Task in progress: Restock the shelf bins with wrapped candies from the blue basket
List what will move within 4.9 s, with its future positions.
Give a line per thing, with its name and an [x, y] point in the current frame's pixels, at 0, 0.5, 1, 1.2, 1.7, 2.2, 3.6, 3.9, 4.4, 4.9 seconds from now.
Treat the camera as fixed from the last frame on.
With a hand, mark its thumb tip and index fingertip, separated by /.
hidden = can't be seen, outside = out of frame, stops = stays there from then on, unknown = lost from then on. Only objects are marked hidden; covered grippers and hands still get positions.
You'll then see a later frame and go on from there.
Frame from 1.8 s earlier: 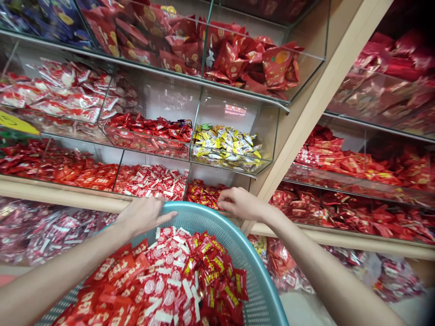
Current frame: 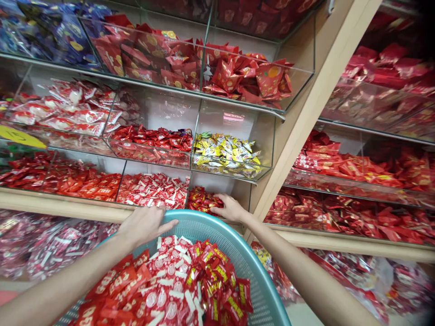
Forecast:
blue plastic basket: [177, 279] [178, 281] [173, 287] stops
red candy with yellow lettering: hidden hidden [217, 200] [220, 193] [238, 263] hidden hidden hidden hidden hidden
right hand: [211, 209]/[213, 197] [213, 210]/[212, 202] [216, 198]/[211, 198] [222, 189]/[217, 189] [231, 252]/[230, 259] [224, 206]/[225, 207] [217, 238]/[227, 240] [231, 208]/[228, 209] [224, 210]/[212, 198] [228, 210]/[217, 198]

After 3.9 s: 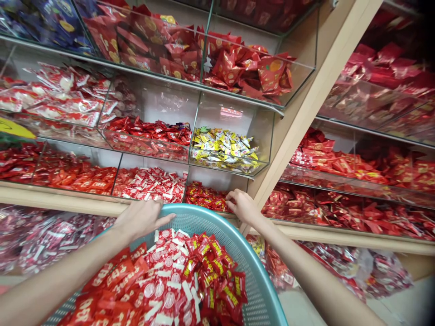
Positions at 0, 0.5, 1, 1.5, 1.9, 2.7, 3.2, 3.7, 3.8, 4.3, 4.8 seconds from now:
red candy with yellow lettering: hidden hidden hidden hidden hidden hidden hidden [227, 206] [228, 226] [229, 266] hidden
right hand: [228, 202]/[225, 203] [220, 204]/[209, 193] [225, 205]/[214, 193] [234, 212]/[227, 198] [223, 240]/[218, 234] [227, 200]/[226, 200] [224, 203]/[222, 199] [226, 204]/[222, 199] [226, 220]/[222, 215] [230, 276]/[223, 270] [236, 207]/[235, 209]

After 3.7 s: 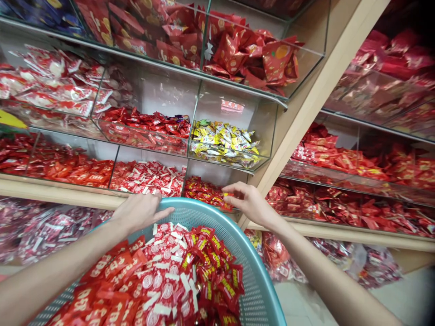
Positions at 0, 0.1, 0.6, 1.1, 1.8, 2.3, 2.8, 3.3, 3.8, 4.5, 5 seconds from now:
red candy with yellow lettering: [226, 201] [226, 221] [227, 260] hidden hidden hidden hidden hidden hidden hidden hidden
right hand: [225, 199]/[222, 194] [225, 214]/[221, 210] [227, 269]/[221, 263] [235, 201]/[234, 204] [233, 201]/[232, 202] [238, 194]/[238, 197] [245, 279]/[239, 287] [243, 260]/[235, 262] [228, 197]/[226, 199] [231, 200]/[227, 198] [234, 238]/[229, 233]

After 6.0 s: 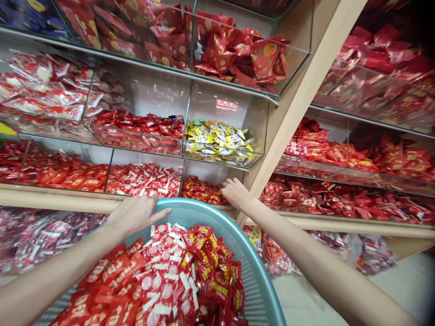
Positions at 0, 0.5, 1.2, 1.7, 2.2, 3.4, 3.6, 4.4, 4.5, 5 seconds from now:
right hand: [225, 192]/[225, 195] [225, 192]/[224, 195] [225, 210]/[230, 207] [207, 225]/[219, 221] [203, 181]/[206, 184] [203, 190]/[207, 192] [200, 191]/[204, 191] [200, 279]/[195, 260] [195, 271]/[194, 256] [212, 193]/[214, 191]

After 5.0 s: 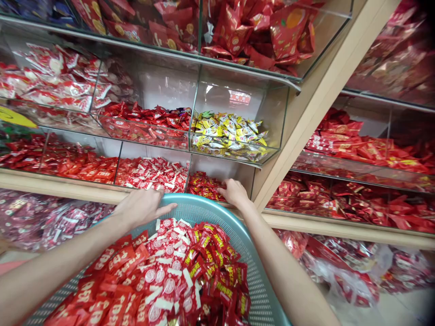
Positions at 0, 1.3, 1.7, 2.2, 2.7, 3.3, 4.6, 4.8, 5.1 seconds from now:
blue plastic basket: [169, 272] [164, 285] [164, 285] [165, 285] [165, 284] [166, 280] [166, 278] stops
right hand: [220, 189]/[222, 187] [210, 286]/[217, 281] [204, 278]/[199, 270] [200, 265]/[200, 271] [208, 273]/[207, 260] [203, 272]/[212, 264] [218, 215]/[224, 217] [211, 255]/[217, 250] [206, 255]/[214, 247]

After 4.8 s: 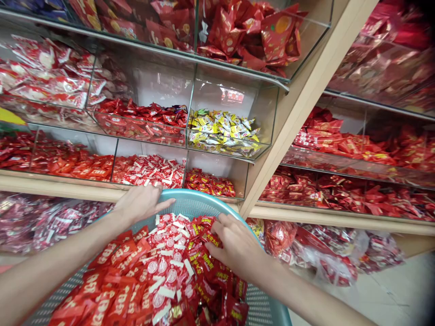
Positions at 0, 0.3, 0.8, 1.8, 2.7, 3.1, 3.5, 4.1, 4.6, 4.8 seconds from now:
right hand: [210, 244]/[215, 240] [205, 245]/[212, 238] [210, 209]/[212, 211] [207, 246]/[212, 247] [220, 187]/[219, 183] [220, 185]/[220, 182] [223, 182]/[221, 178] [216, 235]/[210, 223] [219, 197]/[218, 192] [219, 185]/[218, 182]

